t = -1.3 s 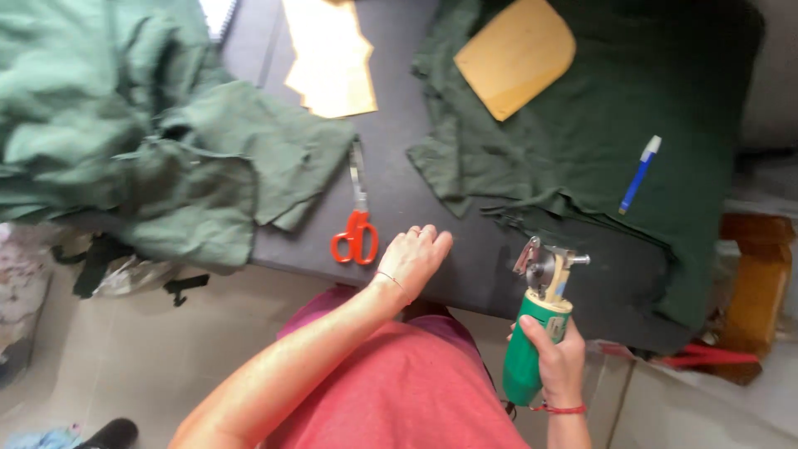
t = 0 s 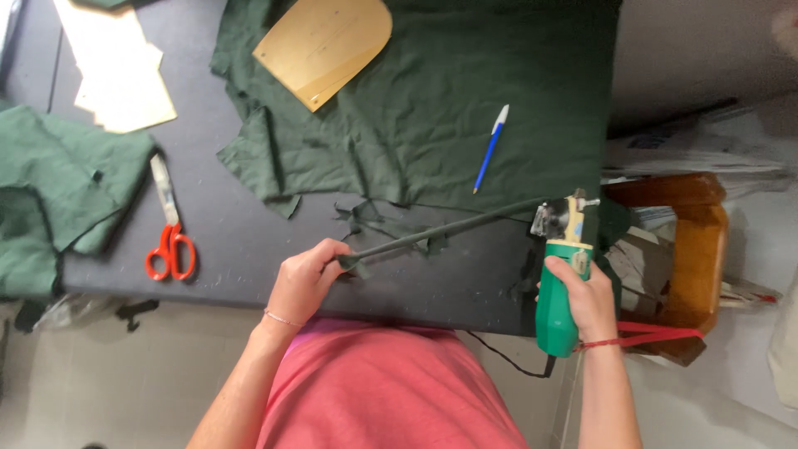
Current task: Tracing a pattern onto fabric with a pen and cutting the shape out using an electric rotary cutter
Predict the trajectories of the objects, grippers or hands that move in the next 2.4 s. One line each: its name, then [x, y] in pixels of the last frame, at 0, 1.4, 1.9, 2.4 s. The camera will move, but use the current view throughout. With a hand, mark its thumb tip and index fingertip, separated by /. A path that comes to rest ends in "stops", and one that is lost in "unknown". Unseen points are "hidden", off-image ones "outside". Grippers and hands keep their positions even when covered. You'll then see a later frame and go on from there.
green electric rotary cutter: [562, 274] [563, 307] [560, 283] [548, 283]
long dark green fabric strip: [439, 231] [432, 248] [423, 255] [420, 258]
left hand: [346, 258]/[349, 253] [335, 273]/[339, 269] [334, 289]/[333, 281] [401, 264]/[401, 229]
right hand: [530, 261]/[544, 268] [549, 293]/[548, 301] [527, 270]/[538, 278] [533, 274]/[535, 271]

